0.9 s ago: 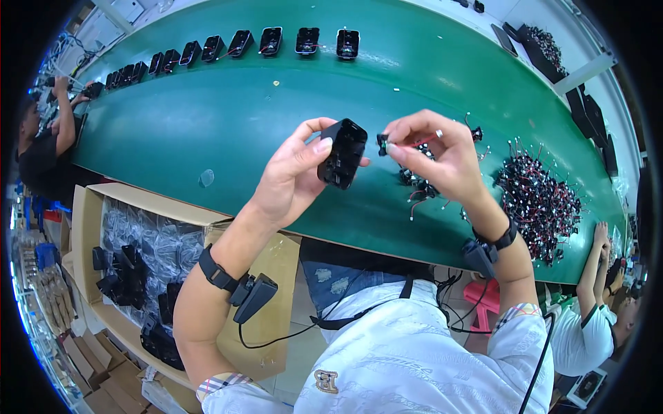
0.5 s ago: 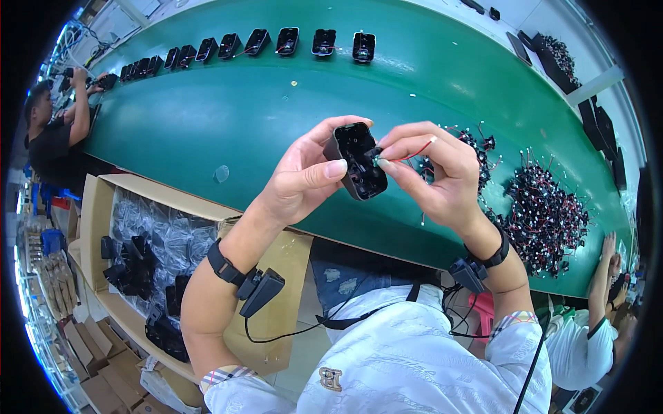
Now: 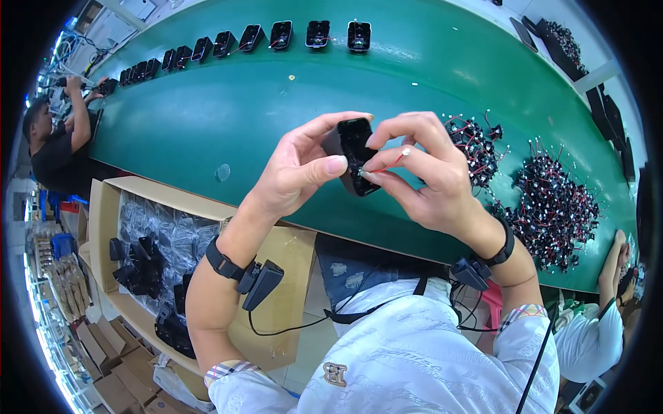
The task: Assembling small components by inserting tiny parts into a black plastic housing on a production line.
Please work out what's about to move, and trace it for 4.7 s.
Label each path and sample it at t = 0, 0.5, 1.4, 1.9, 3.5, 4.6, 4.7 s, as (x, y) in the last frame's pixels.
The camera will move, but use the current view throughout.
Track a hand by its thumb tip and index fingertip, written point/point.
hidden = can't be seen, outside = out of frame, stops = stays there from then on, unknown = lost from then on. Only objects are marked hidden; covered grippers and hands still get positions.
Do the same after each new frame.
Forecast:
black plastic housing: (356, 155) (362, 151) (402, 32) (381, 39) (362, 46) stops
black plastic housing: hidden hidden hidden (202, 249) (356, 198) (342, 180) (345, 181)
small component with red wire: hidden hidden hidden hidden (397, 176) (351, 189) (351, 188)
left hand: (343, 159)/(362, 117) (362, 133)/(363, 137) (204, 290)/(181, 283) (212, 268)/(197, 227) (346, 192)/(373, 153) (341, 189)/(353, 138) (342, 188)/(353, 138)
right hand: (378, 175)/(378, 166) (384, 187)/(384, 169) (400, 46)/(402, 37) (380, 56)/(386, 45) (409, 189)/(402, 169) (363, 195)/(371, 189) (361, 193)/(369, 187)

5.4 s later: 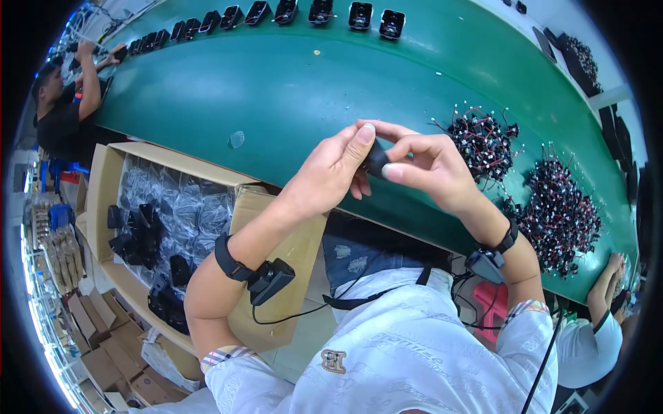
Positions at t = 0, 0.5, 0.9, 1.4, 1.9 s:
black plastic housing: (374, 157) (448, 32) (419, 33) stops
black plastic housing: hidden hidden (161, 294) (135, 243) (370, 147)
left hand: (373, 128)/(381, 132) (154, 233)/(151, 216) (187, 288)/(169, 272) (154, 246)/(135, 226) (357, 168)/(370, 131)
right hand: (394, 171)/(385, 165) (441, 51)/(445, 42) (414, 49)/(423, 41) (436, 117)/(443, 107) (431, 92)/(437, 95)

